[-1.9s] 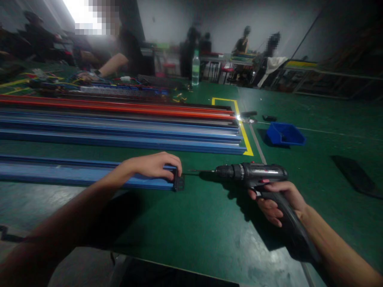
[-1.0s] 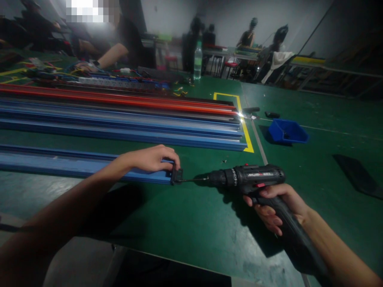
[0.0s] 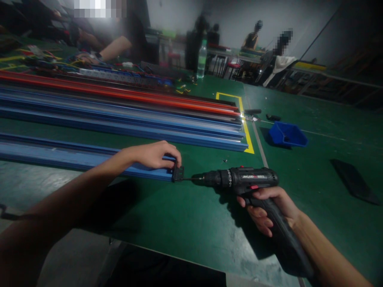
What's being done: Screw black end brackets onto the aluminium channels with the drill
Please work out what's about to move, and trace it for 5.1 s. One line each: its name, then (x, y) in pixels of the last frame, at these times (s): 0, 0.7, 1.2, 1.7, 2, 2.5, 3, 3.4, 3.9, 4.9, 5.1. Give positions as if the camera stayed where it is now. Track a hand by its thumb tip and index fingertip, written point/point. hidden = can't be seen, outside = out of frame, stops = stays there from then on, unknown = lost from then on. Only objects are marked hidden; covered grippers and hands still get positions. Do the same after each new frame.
black power drill: (251, 181) (252, 181) (251, 181) (251, 181) (249, 184) (259, 181) (271, 168) (267, 169) (263, 175) (260, 176) (260, 177)
black end bracket: (178, 173) (178, 173) (179, 173) (179, 173) (181, 172) (180, 172) (188, 167) (185, 169) (180, 171) stops
left hand: (175, 166)/(180, 169) (174, 172)/(180, 168) (174, 172)/(181, 167) (175, 172)/(181, 167) (179, 166)/(181, 168) (181, 164)/(181, 167) (193, 174)/(190, 172) (190, 172)/(192, 177) (192, 146)/(190, 151) (189, 150)/(196, 151) (189, 150)/(195, 150)
right hand: (253, 193)/(243, 203) (254, 194)/(243, 203) (252, 194)/(243, 203) (254, 194)/(243, 204) (251, 200)/(239, 209) (262, 197)/(248, 204) (270, 182)/(254, 183) (263, 180)/(249, 181) (262, 189)/(246, 191) (262, 191)/(246, 194) (262, 191)/(246, 195)

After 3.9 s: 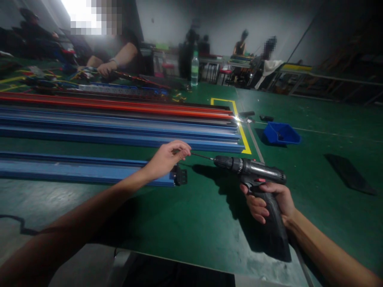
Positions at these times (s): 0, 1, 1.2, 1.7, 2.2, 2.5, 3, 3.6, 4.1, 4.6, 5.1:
black power drill: (260, 174) (257, 175) (257, 175) (258, 175) (257, 174) (257, 174) (265, 172) (258, 177) (255, 179) stops
blue aluminium channel: (84, 170) (84, 170) (84, 170) (84, 170) (84, 170) (84, 170) (84, 170) (91, 168) (94, 168) stops
left hand: (191, 151)/(189, 156) (188, 155)/(195, 155) (188, 154)/(194, 155) (188, 155)/(192, 152) (188, 158)/(191, 153) (189, 159)/(191, 152) (179, 163)/(185, 163) (177, 172)/(182, 177) (177, 172)/(182, 178) (177, 173)/(182, 178) (177, 175)/(182, 178)
right hand: (261, 187)/(245, 190) (260, 189)/(246, 194) (261, 189)/(246, 194) (260, 188)/(246, 194) (260, 188)/(246, 193) (259, 188)/(246, 194) (270, 185)/(254, 191) (263, 194)/(249, 201) (261, 196)/(248, 203) stops

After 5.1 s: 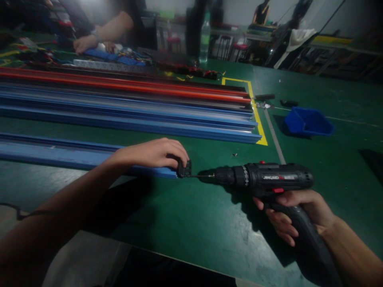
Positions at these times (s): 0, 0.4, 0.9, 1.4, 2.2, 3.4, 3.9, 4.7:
black power drill: (274, 178) (272, 179) (271, 179) (270, 179) (268, 181) stops
blue aluminium channel: (87, 155) (88, 156) (92, 156) (92, 156) (89, 155) (83, 156) (83, 157) (79, 158)
right hand: (279, 198)/(261, 205) (278, 199)/(260, 205) (277, 198)/(259, 206) (275, 199)/(257, 206) (274, 204)/(253, 208) (274, 209)/(254, 212) stops

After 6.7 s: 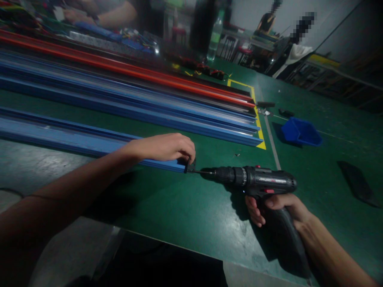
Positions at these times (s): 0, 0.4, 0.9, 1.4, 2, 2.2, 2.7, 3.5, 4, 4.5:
black power drill: (266, 181) (265, 181) (266, 181) (266, 181) (266, 181) (266, 181) (266, 181) (259, 161) (256, 158) (259, 160)
black end bracket: (190, 166) (190, 166) (190, 166) (190, 166) (191, 166) (191, 166) (191, 166) (190, 152) stops
blue aluminium channel: (92, 141) (93, 143) (93, 143) (92, 143) (91, 142) (91, 142) (90, 143) (77, 127) (82, 128) (89, 128)
left hand: (189, 158)/(188, 167) (189, 158)/(188, 167) (189, 158)/(188, 167) (189, 158)/(189, 167) (189, 158)/(188, 166) (189, 158)/(188, 166) (189, 157)/(188, 166) (189, 144)/(189, 151) stops
right hand: (271, 205)/(254, 207) (272, 205)/(253, 207) (272, 205)/(254, 208) (270, 206)/(254, 207) (269, 204)/(256, 204) (268, 204)/(255, 206) (271, 205)/(252, 206) (263, 177)/(247, 180) stops

